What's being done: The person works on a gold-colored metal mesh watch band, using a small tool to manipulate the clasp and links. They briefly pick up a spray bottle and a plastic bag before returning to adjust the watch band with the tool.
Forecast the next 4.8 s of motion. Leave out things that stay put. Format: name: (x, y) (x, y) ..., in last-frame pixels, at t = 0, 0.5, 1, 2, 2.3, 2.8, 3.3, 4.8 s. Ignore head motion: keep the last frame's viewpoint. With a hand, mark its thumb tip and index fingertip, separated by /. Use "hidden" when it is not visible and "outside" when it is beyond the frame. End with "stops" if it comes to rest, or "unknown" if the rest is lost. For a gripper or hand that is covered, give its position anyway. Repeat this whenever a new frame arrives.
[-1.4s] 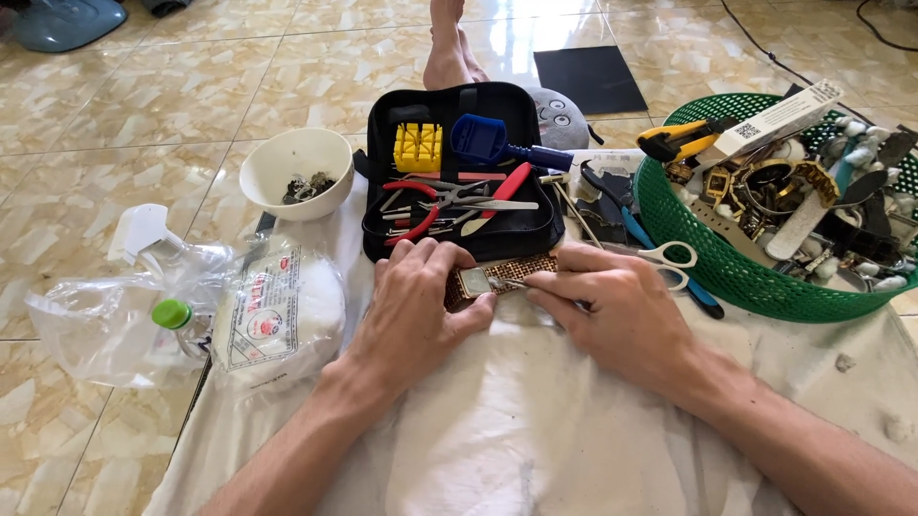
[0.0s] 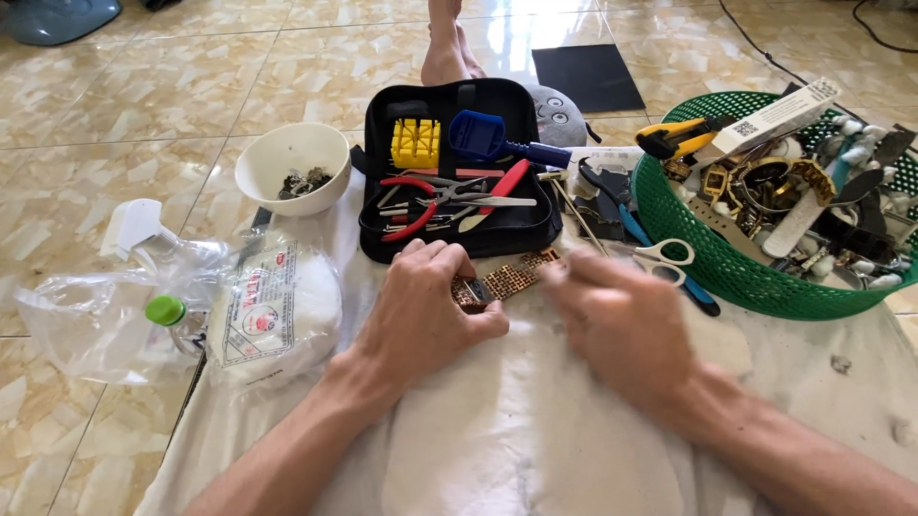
small thin metal tool: (554, 272) (559, 262) (569, 266) (581, 255) (571, 263) (566, 265) (562, 263) (575, 265)
left hand: (499, 309)/(473, 284) (511, 310)/(495, 264) (502, 304)/(480, 289) (507, 307)/(479, 287) (509, 307)/(478, 285) (510, 310)/(482, 286) (506, 312)/(478, 286) (509, 301)/(479, 276)
right hand: (544, 300)/(537, 291) (550, 280)/(540, 279) (587, 288)/(570, 263) (601, 280)/(595, 260) (579, 280)/(569, 260) (574, 274)/(567, 278) (577, 265)/(569, 272) (585, 284)/(575, 270)

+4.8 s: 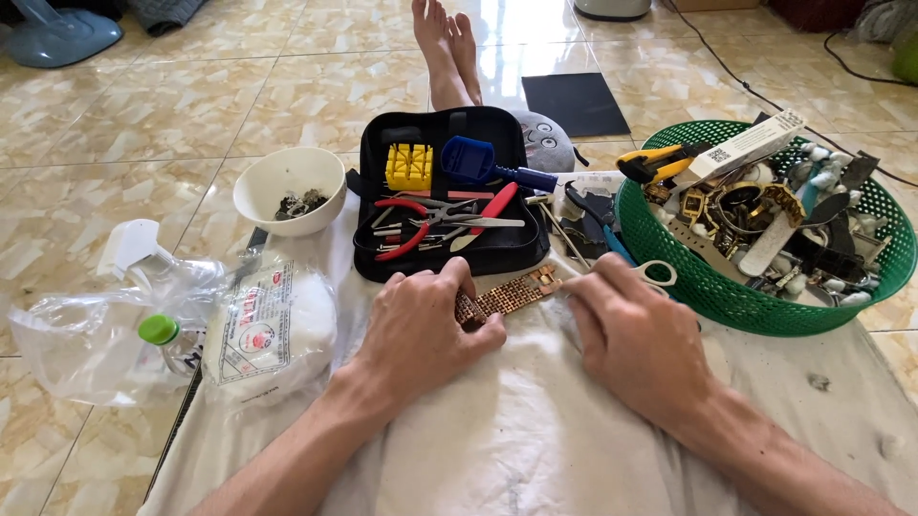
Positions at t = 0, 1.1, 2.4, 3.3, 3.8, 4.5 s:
small thin metal tool: (564, 284) (547, 304) (553, 289) (536, 299) (546, 290) (534, 302)
left hand: (500, 319)/(471, 295) (488, 329)/(473, 300) stops
right hand: (573, 302)/(564, 289) (557, 314)/(553, 300) (559, 305)/(555, 292) (547, 313)/(536, 302) (551, 307)/(544, 299) (538, 318)/(531, 302)

